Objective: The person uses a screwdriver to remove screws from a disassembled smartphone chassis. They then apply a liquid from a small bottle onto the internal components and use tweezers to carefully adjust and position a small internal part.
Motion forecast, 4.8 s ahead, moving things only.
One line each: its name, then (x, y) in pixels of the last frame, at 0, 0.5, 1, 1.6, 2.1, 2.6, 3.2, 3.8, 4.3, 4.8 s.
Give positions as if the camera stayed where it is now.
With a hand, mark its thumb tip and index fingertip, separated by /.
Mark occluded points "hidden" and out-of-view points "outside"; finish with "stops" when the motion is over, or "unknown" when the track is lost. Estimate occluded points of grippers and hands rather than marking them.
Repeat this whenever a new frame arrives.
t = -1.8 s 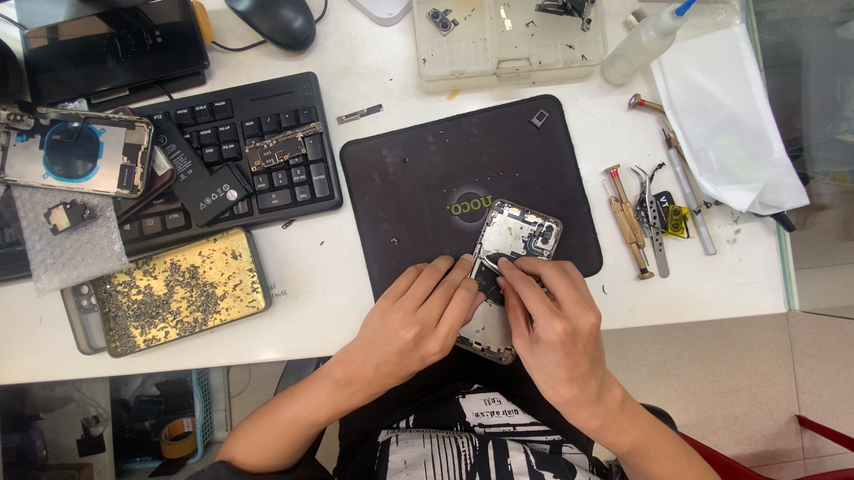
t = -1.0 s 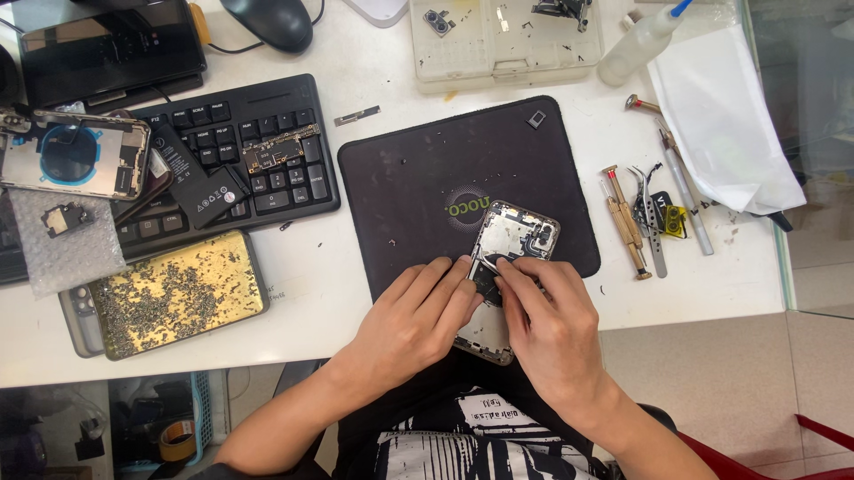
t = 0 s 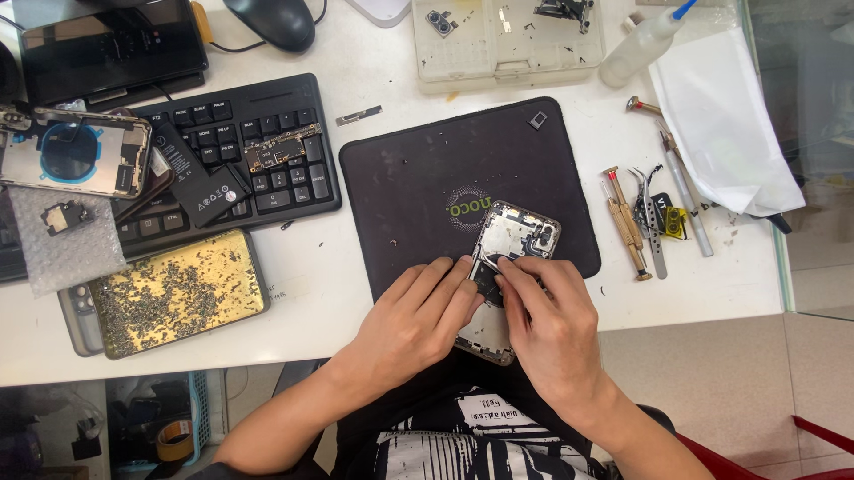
curved metal tweezers: (508, 277) (508, 277) (509, 278) (509, 278) (509, 277) (510, 277) (561, 289) (547, 275) (533, 289) (528, 286)
left hand: (477, 300)/(464, 281) (477, 300)/(464, 278) (477, 299)/(464, 277) (475, 300)/(464, 278) (475, 301)/(462, 280) (472, 298)/(462, 279) (454, 296)/(453, 275) (464, 324)/(460, 294) stops
right hand: (503, 281)/(504, 260) (503, 280)/(503, 259) (504, 282)/(503, 259) (504, 279)/(504, 258) (504, 278)/(504, 257) (504, 278)/(504, 254) (543, 289)/(541, 265) (536, 277)/(527, 250) (515, 292)/(515, 258) (512, 287)/(512, 257)

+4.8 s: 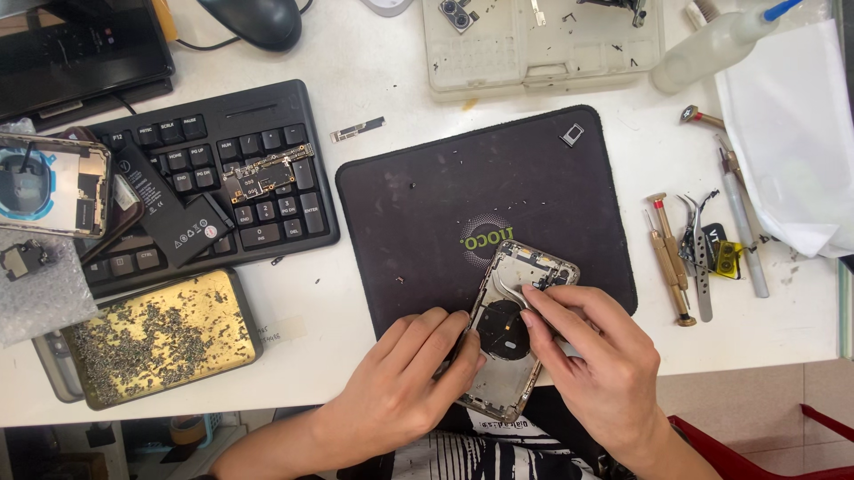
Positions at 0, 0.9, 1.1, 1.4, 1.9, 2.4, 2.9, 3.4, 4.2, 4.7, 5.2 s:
right hand: (528, 316)/(530, 285) (520, 310)/(524, 284) (519, 313)/(524, 285) (522, 312)/(525, 285) (522, 310)/(527, 285) (524, 308)/(528, 282) (524, 305)/(528, 281) (524, 303)/(529, 279) stops

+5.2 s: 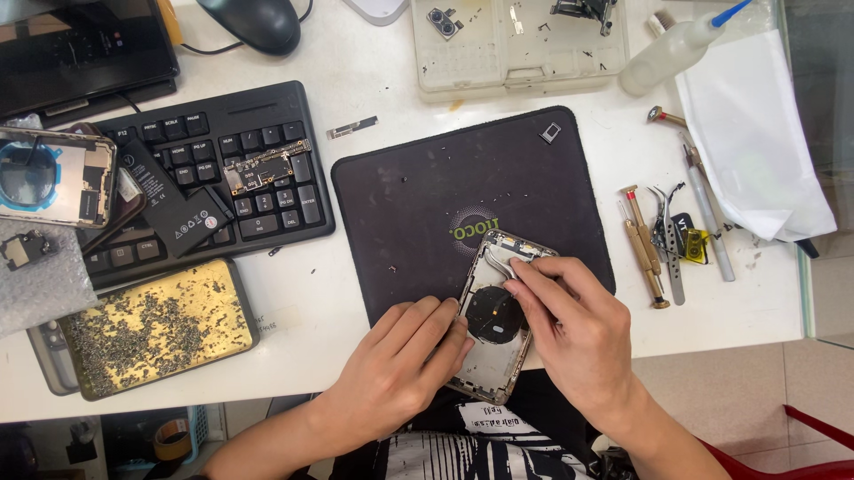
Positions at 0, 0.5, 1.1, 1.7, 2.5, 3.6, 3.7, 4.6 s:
open smartphone chassis with black charging coil: (496, 316) (494, 320) (479, 321) (462, 327) stops
curved metal tweezers: (532, 291) (546, 301) (575, 282) (545, 267) (551, 272) (539, 272) (538, 270) (575, 290)
left hand: (463, 351)/(458, 321) (449, 352)/(458, 317) (487, 383)/(451, 287) (454, 382)/(467, 279) (500, 370)/(493, 271) (497, 375)/(496, 280) stops
right hand: (512, 285)/(514, 259) (527, 302)/(529, 273) (557, 283)/(563, 255) (531, 274)/(525, 248) (532, 282)/(520, 262) (533, 280)/(515, 263) (533, 279)/(515, 265) (565, 303)/(551, 273)

